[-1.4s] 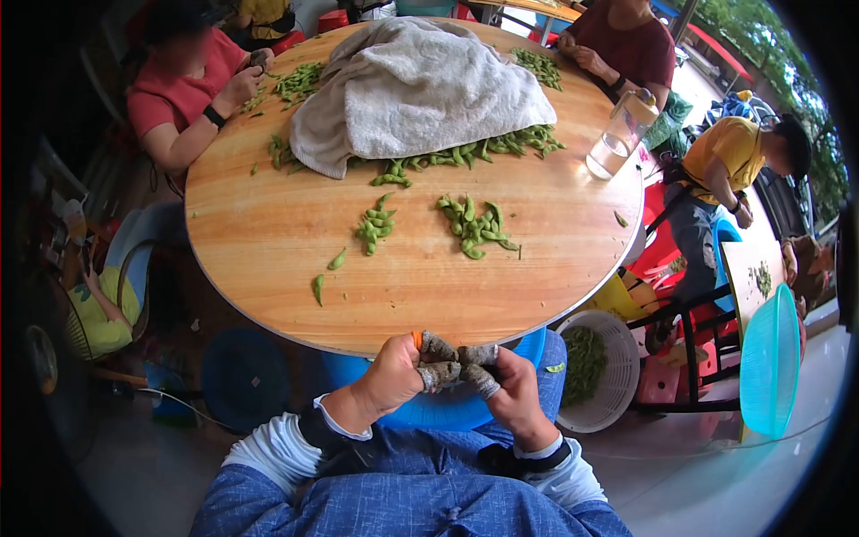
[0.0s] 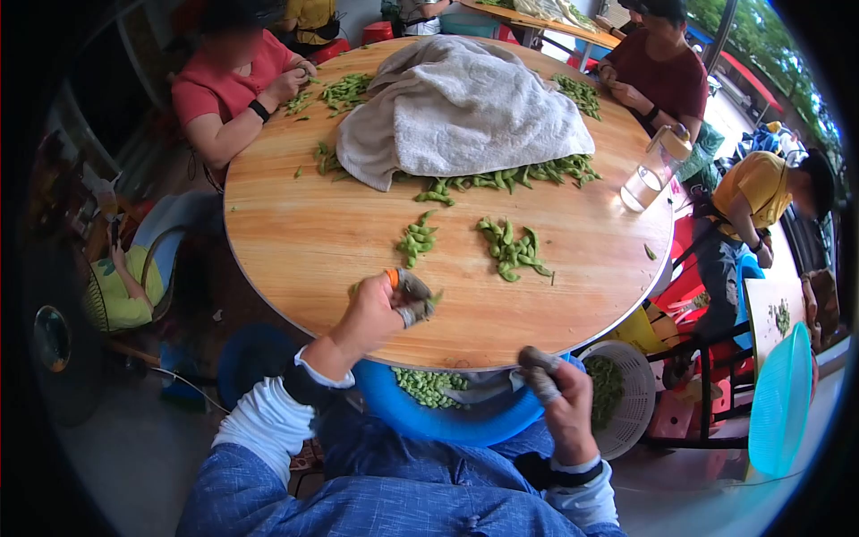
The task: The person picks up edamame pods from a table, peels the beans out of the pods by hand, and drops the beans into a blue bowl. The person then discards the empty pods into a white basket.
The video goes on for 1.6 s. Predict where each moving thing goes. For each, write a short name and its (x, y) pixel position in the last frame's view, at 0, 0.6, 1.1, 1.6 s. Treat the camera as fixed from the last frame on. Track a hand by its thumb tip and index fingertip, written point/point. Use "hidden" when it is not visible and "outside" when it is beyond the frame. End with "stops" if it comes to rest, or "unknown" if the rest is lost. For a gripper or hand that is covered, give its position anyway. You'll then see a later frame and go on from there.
green edamame pod: (432, 303) (487, 367) stops
left hand: (428, 305)/(427, 297) (474, 368)/(472, 364) (457, 375)/(469, 356) (473, 377)/(477, 369)
right hand: (531, 372)/(526, 354) (494, 379)/(484, 364) (495, 371)/(487, 359) (491, 384)/(490, 369)

